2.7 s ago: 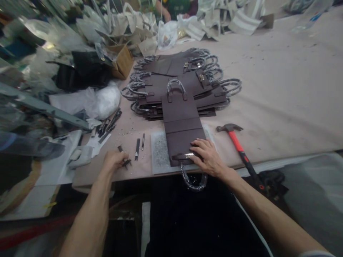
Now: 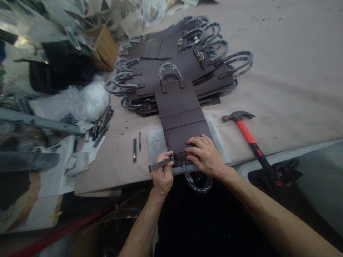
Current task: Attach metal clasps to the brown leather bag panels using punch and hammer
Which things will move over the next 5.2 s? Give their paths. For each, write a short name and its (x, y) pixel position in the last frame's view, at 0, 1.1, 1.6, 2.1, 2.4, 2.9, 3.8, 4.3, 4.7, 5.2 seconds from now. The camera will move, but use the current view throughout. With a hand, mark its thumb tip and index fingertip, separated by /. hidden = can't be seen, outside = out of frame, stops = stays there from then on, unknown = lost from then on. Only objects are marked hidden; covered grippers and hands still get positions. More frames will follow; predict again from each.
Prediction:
claw hammer with red and black handle: (252, 143) (248, 140) (228, 152) (216, 172) (217, 166) (250, 139) (256, 145) stops
two-pronged steel punch: (161, 164) (173, 156) (174, 153) (174, 158) (177, 157) (175, 154) (166, 150) (195, 153) (200, 155) (201, 154)
left hand: (170, 161)/(170, 159) (176, 158)/(178, 155) (176, 158)/(179, 156) (176, 157)/(179, 156) (177, 157)/(179, 157) (177, 158)/(178, 153) (182, 150)/(180, 146) (206, 153)/(205, 149) (210, 154)/(210, 151) (210, 153)/(210, 150)
right hand: (188, 156)/(185, 152) (246, 148)/(249, 145) (236, 172)/(242, 179) (229, 180)/(241, 187) (229, 170)/(239, 177) (243, 142)/(243, 141) (212, 153)/(208, 148) (222, 161)/(212, 159) stops

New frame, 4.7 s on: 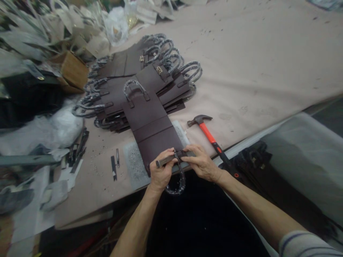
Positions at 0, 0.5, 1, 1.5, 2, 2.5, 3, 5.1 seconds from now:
two-pronged steel punch: (167, 160) (167, 159) (167, 160) (169, 161) (169, 165) (169, 160) (175, 154) hidden
right hand: (189, 160)/(180, 160) (189, 160)/(181, 160) (189, 160)/(181, 159) (183, 147)/(182, 147) (177, 147)/(179, 146) (181, 145)/(179, 142) (209, 141)/(211, 137) unknown

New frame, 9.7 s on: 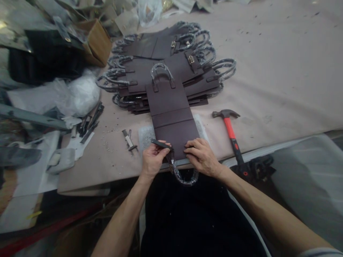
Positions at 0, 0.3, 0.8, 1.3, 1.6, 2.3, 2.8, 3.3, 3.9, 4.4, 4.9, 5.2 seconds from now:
claw hammer with red and black handle: (234, 139) (234, 139) (234, 139) (234, 139) (234, 139) (234, 139) (239, 138) (274, 137) (227, 141) (232, 139) stops
flat dark metal punch: (161, 144) (169, 147) (170, 147) (171, 148) (175, 150) (179, 150) (178, 152) (177, 150) (176, 151) (178, 152) (177, 151) (174, 148)
left hand: (170, 148)/(166, 142) (174, 150)/(173, 147) (175, 151)/(174, 148) (174, 151)/(175, 148) (177, 152)/(178, 150) (178, 151)/(180, 148) (179, 152)/(181, 149) (178, 152)/(181, 149) (179, 152)/(181, 149) (179, 152)/(180, 150) (178, 153)/(180, 151) (176, 152)/(178, 151)
right hand: (188, 154)/(185, 154) (188, 154)/(185, 153) (188, 154)/(185, 153) (188, 154)/(185, 153) (188, 154)/(185, 153) (229, 146)/(232, 137) (233, 135)/(235, 143) (246, 163)/(245, 167) (228, 151)/(237, 160) (200, 148)/(198, 140) (188, 152)/(186, 148) (187, 152)/(185, 148)

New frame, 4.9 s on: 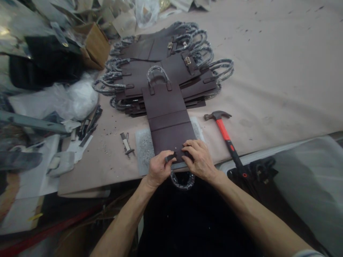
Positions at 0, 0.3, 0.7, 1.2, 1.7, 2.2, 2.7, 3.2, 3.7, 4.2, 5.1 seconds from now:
flat dark metal punch: (170, 157) (168, 155) (167, 158) (168, 156) (170, 156) (170, 156) (173, 152) (171, 156) (168, 152) (169, 153) (171, 150)

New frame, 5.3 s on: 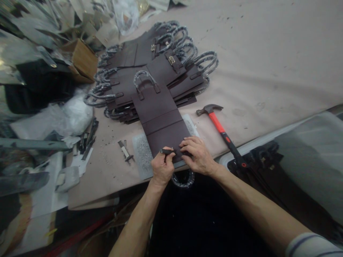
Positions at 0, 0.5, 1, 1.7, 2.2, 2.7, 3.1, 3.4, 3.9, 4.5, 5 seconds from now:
claw hammer with red and black handle: (224, 133) (221, 133) (222, 139) (248, 130) (211, 151) (217, 130) (220, 135) stops
two-pronged steel punch: (125, 152) (125, 152) (125, 152) (125, 152) (125, 152) (125, 152) (125, 152) (125, 152) (125, 154) (110, 161) (117, 166)
flat dark metal punch: (167, 151) (167, 151) (172, 152) (171, 150) (173, 152) (171, 150) (138, 139) (103, 152) (102, 156) stops
left hand: (171, 151)/(173, 150) (172, 152)/(173, 150) (174, 152)/(176, 149) (175, 152)/(176, 149) (175, 152)/(176, 150) (176, 153)/(177, 147) (142, 139)/(148, 138) (110, 155)/(110, 157) (125, 144)/(123, 146) (120, 150)/(118, 149) (130, 145)/(128, 141)
right hand: (184, 156)/(180, 153) (216, 138)/(214, 133) (216, 140)/(217, 138) (223, 165)/(231, 170) (219, 163)/(234, 170) (204, 140)/(205, 132) (179, 156)/(174, 144) stops

